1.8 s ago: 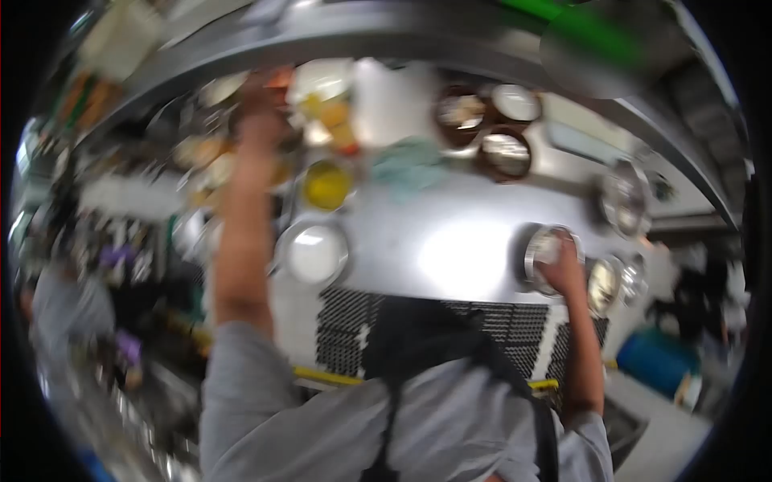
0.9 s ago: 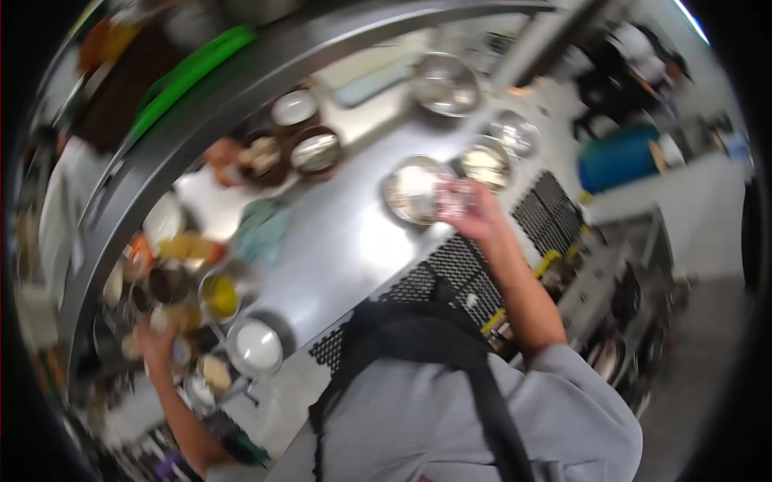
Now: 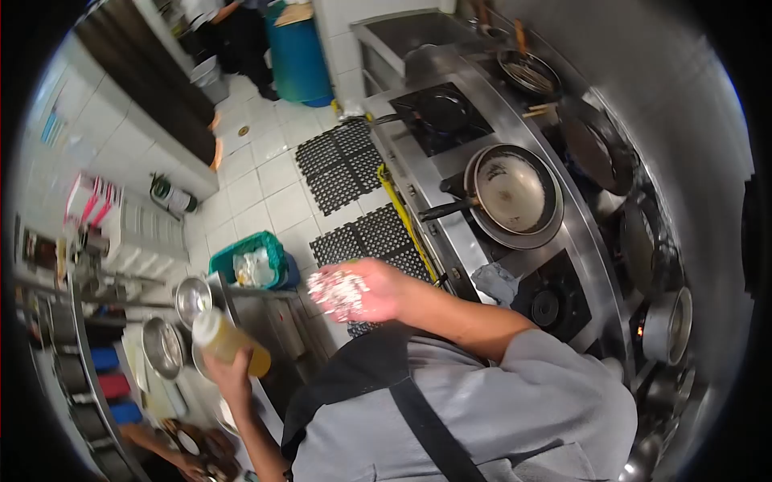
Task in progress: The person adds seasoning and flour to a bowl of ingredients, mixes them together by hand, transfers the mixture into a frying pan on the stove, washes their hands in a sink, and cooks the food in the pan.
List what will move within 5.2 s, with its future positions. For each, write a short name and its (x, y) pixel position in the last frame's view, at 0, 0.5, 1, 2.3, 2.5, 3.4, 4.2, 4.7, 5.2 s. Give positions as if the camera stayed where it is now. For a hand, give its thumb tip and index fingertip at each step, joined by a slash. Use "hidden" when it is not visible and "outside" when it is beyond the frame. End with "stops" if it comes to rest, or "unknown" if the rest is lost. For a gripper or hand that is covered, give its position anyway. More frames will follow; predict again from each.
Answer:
yellow oil squeeze bottle: (230, 343) (366, 102) (396, 80) (295, 236) (252, 332) outside hidden hidden hidden
steel mixing bowl: (229, 416) (229, 416) (229, 416) (229, 416) (229, 416) (229, 416) (239, 410) (276, 284) (294, 145)
floured shredded vegetable mixture: (234, 411) (234, 411) (234, 411) (234, 411) (234, 411) (234, 411) (239, 410) (267, 294) (285, 149)
left hand: (243, 348)/(221, 331) (365, 114)/(363, 94) (392, 80)/(396, 78) (292, 230)/(284, 213) (259, 331)/(247, 315) outside (249, 424)/(246, 414) (264, 311)/(270, 304) (279, 160)/(290, 158)
right hand: (331, 264)/(315, 276) (531, 254)/(521, 250) (507, 266)/(501, 257) (484, 230)/(474, 227) (432, 247)/(425, 254) (300, 466)/(304, 472) (310, 352)/(296, 360) (271, 298)/(250, 278) (297, 151)/(287, 134)

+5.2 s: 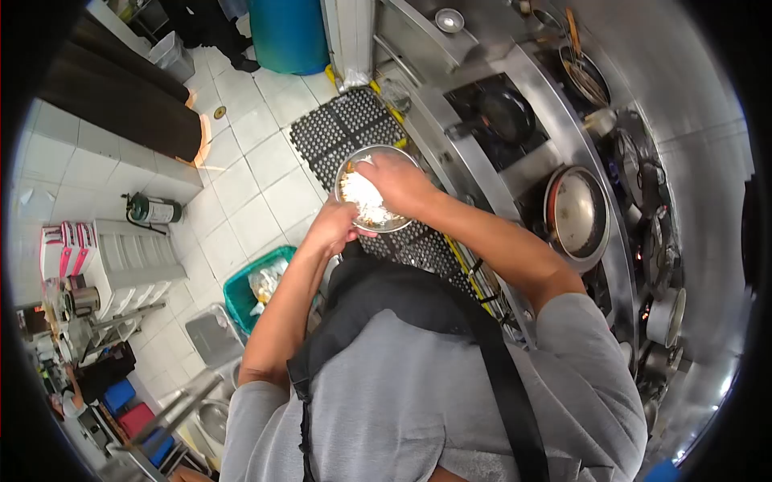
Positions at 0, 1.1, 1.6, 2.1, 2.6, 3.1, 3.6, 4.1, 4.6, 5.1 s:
steel mixing bowl: (379, 189) (400, 4) outside outside outside outside outside outside outside outside
floured shredded vegetable mixture: (365, 195) outside outside outside outside outside outside outside outside outside
left hand: (357, 210)/(364, 199) (385, 11)/(391, 13) outside/(434, 1) outside outside/(451, 3) outside outside outside outside/(431, 0) (440, 0)/(446, 2)
right hand: (378, 192)/(359, 167) (396, 6)/outside outside outside outside outside/(494, 2) outside (479, 63)/(480, 68) (476, 13)/(476, 17) (449, 3)/(465, 12)

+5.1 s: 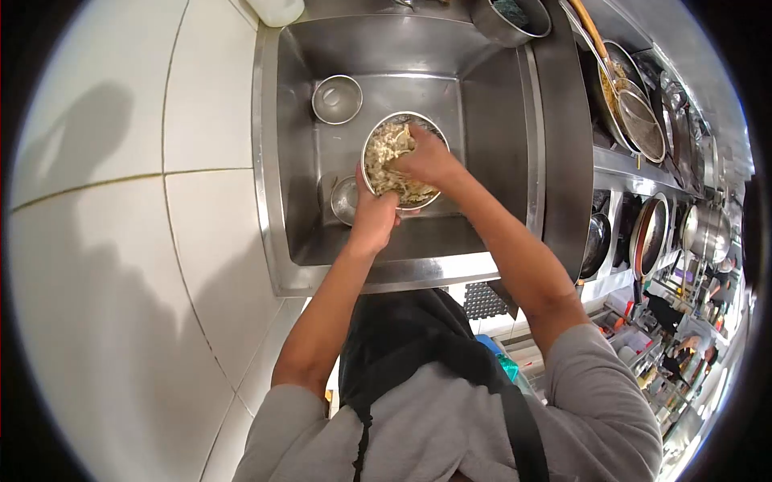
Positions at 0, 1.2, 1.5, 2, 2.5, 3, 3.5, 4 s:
steel mixing bowl: (404, 160) (423, 163) (449, 182) (442, 164) (447, 167) (461, 206) (454, 163) (426, 137)
floured shredded vegetable mixture: (393, 160) (415, 163) (441, 189) (439, 165) (436, 168) (450, 224) (448, 181) (416, 138)
left hand: (396, 197)/(382, 163) (408, 198)/(398, 159) (426, 212)/(422, 168) (422, 196)/(419, 159) (431, 201)/(434, 169) (425, 223)/(441, 200) (429, 199)/(431, 156) (421, 184)/(396, 138)
right hand: (396, 166)/(408, 129) (432, 184)/(432, 143) (425, 175)/(418, 164) (459, 168)/(459, 134) (457, 170)/(446, 139) (462, 229)/(450, 212) (466, 174)/(431, 147) (437, 154)/(439, 95)

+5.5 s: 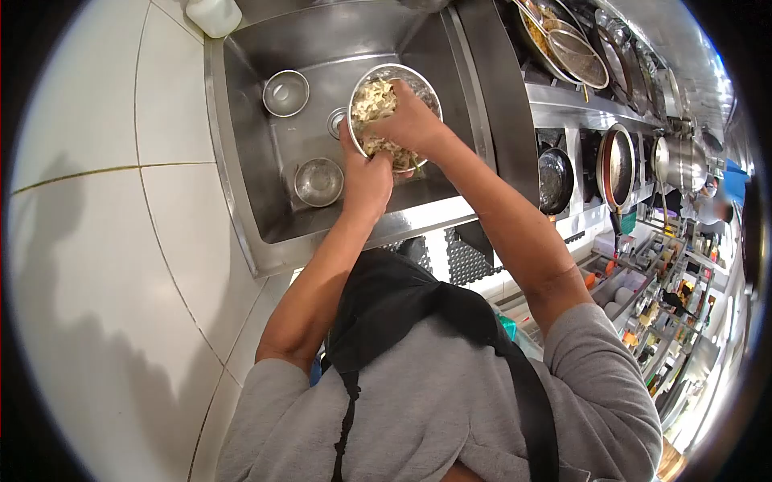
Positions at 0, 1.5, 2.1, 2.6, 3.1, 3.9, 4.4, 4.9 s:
steel mixing bowl: (394, 117) (418, 141) (408, 151) (392, 141) (412, 146) (414, 153) (411, 153) (409, 125)
floured shredded vegetable mixture: (380, 117) (399, 139) (393, 156) (386, 147) (398, 149) (397, 157) (396, 157) (401, 128)
left hand: (387, 154)/(359, 113) (399, 168)/(410, 162) (372, 169)/(384, 165) (371, 167)/(367, 139) (392, 176)/(387, 131) (385, 173)/(394, 150) (387, 179)/(387, 143) (384, 155)/(375, 113)
right hand: (369, 128)/(391, 88) (393, 148)/(402, 114) (414, 167)/(381, 134) (412, 158)/(391, 126) (395, 154)/(383, 137) (422, 174)/(399, 154) (415, 162)/(397, 142) (432, 121)/(403, 95)

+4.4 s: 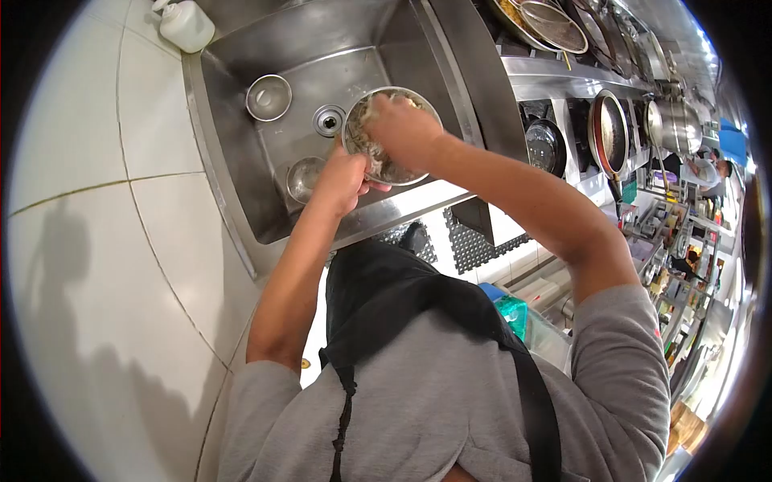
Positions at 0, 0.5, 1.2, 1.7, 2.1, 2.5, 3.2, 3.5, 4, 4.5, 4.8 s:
steel mixing bowl: (392, 136) (385, 109) (391, 121) (402, 125) (401, 131) (404, 124) (409, 126) (410, 108) (422, 112) (468, 104) (551, 114)
floured shredded vegetable mixture: (378, 142) (375, 111) (385, 122) (394, 123) (383, 129) (393, 126) (411, 127) (410, 108) (418, 113) (468, 103) (541, 99)
left hand: (370, 165)/(367, 130) (364, 141)/(352, 102) (381, 153)/(359, 117) (384, 156)/(377, 119) (382, 160)/(375, 124) (384, 153)/(379, 115) (382, 146)/(387, 124) (387, 133)/(377, 92) (397, 139)/(390, 100) (444, 124)/(443, 90) (538, 114)/(537, 88)
right hand: (397, 145)/(377, 128) (405, 99)/(373, 79) (401, 124)/(399, 90) (415, 121)/(402, 99) (407, 135)/(390, 111) (416, 118)/(392, 96) (412, 122)/(404, 103) (431, 118)/(423, 83) (435, 112)/(426, 79) (490, 125)/(481, 73) (537, 122)/(550, 85)

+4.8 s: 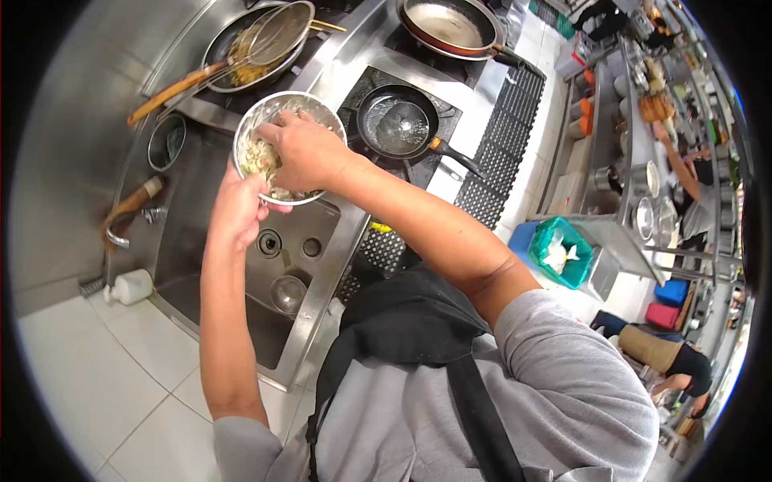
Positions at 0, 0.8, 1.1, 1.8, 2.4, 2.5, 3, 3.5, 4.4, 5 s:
steel mixing bowl: (289, 148) (529, 82) (530, 82) (539, 90) (551, 82) (550, 76) (446, 1) (225, 154) (252, 307) (188, 328)
floured shredded vegetable mixture: (267, 157) (404, 117) (412, 116) (415, 119) (425, 116) (421, 117) (393, 119) (394, 115) (391, 121) (203, 197)
left hand: (266, 180)/(263, 147) (383, 91)/(391, 61) (379, 88)/(388, 56) (392, 94)/(409, 63) (386, 84)/(414, 57) (389, 83)/(416, 56) (324, 77)/(321, 38) (211, 218)/(201, 193) (257, 320)/(248, 306) (157, 226)/(161, 216)
right hand: (282, 175)/(264, 134) (366, 106)/(368, 95) (368, 101)/(371, 91) (380, 111)/(382, 100) (388, 103)/(386, 96) (386, 112)/(385, 103) (400, 120)/(398, 109) (396, 137)/(386, 130) (399, 133)/(392, 122) (171, 238)/(176, 234)

